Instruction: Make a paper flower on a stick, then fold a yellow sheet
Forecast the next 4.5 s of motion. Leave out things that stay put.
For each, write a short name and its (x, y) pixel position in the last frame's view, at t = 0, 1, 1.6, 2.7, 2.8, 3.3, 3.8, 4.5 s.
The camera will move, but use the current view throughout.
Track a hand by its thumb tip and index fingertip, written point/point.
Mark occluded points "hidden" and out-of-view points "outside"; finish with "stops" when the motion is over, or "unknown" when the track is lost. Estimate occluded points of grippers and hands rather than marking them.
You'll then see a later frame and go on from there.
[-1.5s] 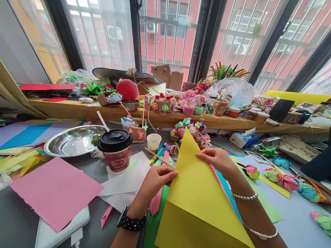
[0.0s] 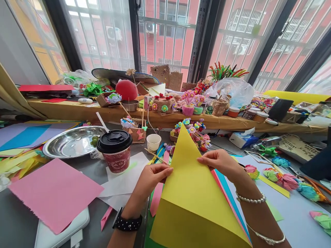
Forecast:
folded yellow paper sheet: (192, 198) (190, 188) (192, 180) (192, 180) (193, 179) (185, 174) (186, 173) (182, 171)
left hand: (174, 170)/(175, 172) (168, 163)/(169, 162) (172, 167)/(171, 168) (171, 167)/(170, 168) (171, 168)/(171, 167) (166, 164)/(166, 163) (165, 162)/(165, 162) (160, 160)/(160, 159)
right hand: (196, 159)/(199, 166) (197, 161)/(199, 166) (199, 157)/(201, 161) (199, 154)/(203, 159) stops

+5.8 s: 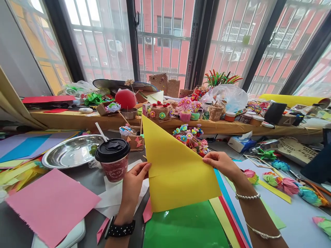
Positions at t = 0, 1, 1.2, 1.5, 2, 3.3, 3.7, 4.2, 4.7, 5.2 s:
folded yellow paper sheet: (176, 172) (192, 202) (195, 208) (197, 212) (199, 216) (201, 212) (202, 208) (198, 201) (196, 198) (195, 196)
left hand: (152, 164)/(151, 163) (170, 179)/(167, 182) (173, 191)/(168, 194) (173, 187)/(173, 187) (172, 175)/(171, 178) (175, 175)/(175, 176) (182, 188)/(180, 192) (178, 184)/(179, 190) (173, 175)/(176, 178) (174, 176)/(176, 181)
right hand: (202, 159)/(203, 163) (199, 161)/(197, 163) (199, 166)/(199, 169) (198, 171)/(199, 175) (193, 180)/(196, 184) (186, 165)/(188, 170) (197, 154)/(196, 158) (196, 162)/(195, 164) (193, 160)/(193, 161) (193, 159)/(193, 160)

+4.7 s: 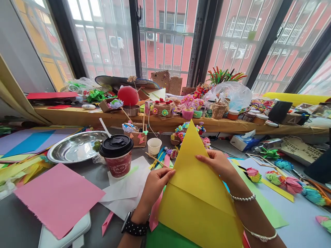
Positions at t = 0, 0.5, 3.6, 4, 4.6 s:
folded yellow paper sheet: (199, 195) (198, 193) (150, 150) (145, 148) (170, 142)
left hand: (176, 172)/(178, 174) (177, 173)/(179, 178) (168, 167)/(160, 157) (166, 164)/(164, 161) (166, 164)/(166, 168)
right hand: (196, 157)/(196, 159) (196, 156)/(195, 158) (217, 142)/(220, 143) (241, 138)/(240, 140) (204, 151)/(201, 155)

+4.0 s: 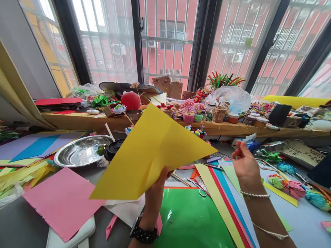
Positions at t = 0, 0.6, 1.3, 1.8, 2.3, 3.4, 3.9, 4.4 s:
folded yellow paper sheet: (148, 152) (172, 146) (184, 155) (189, 159) (184, 157) (184, 158) (182, 158) (185, 145)
left hand: (168, 167)/(166, 164) (169, 167)/(169, 171) (166, 165)/(166, 164) (161, 164)/(161, 163) (167, 164)/(168, 163) (181, 173)/(181, 172) (177, 169)/(178, 173) (196, 186)/(197, 188)
right hand: (241, 142)/(240, 143) (205, 154)/(202, 158) (200, 160)/(197, 162) (205, 164)/(201, 167) (200, 163)/(197, 166) (202, 152)/(201, 156) (201, 151)/(200, 156) (204, 149)/(202, 152)

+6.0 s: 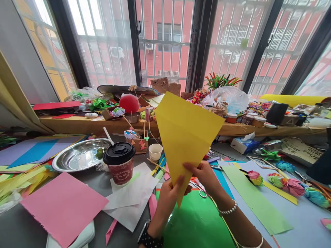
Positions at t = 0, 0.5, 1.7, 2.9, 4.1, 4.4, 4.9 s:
folded yellow paper sheet: (186, 135) (183, 135) (169, 141) (159, 151) (167, 150) (168, 151) (170, 150)
left hand: (185, 175)/(189, 184) (178, 174)/(178, 175) (184, 179)/(183, 178) (164, 168)/(157, 156) (159, 165)/(152, 155) stops
right hand: (184, 164)/(182, 167) (186, 165)/(185, 166) (192, 179)/(189, 180) (204, 175)/(202, 177) (217, 170)/(214, 172) (226, 168)/(223, 170) (234, 169)/(226, 169)

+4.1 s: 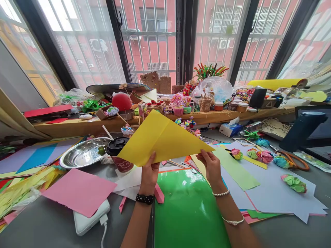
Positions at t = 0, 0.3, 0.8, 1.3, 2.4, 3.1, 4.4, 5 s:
folded yellow paper sheet: (160, 140) (161, 140) (163, 139) (171, 144) (178, 180) (183, 200) (170, 205) (165, 209)
left hand: (155, 153)/(148, 145) (156, 153)/(149, 146) (154, 153)/(147, 146) (160, 155)/(154, 147) (156, 152)/(163, 154) (169, 177)/(167, 176) (162, 176)/(160, 179) (164, 167)/(164, 166)
right hand: (202, 151)/(200, 152) (209, 148)/(208, 150) (215, 148)/(210, 149) (223, 149)/(214, 152) (198, 154)/(193, 153) (187, 164)/(191, 170) (188, 165)/(189, 161) (189, 152)/(191, 152)

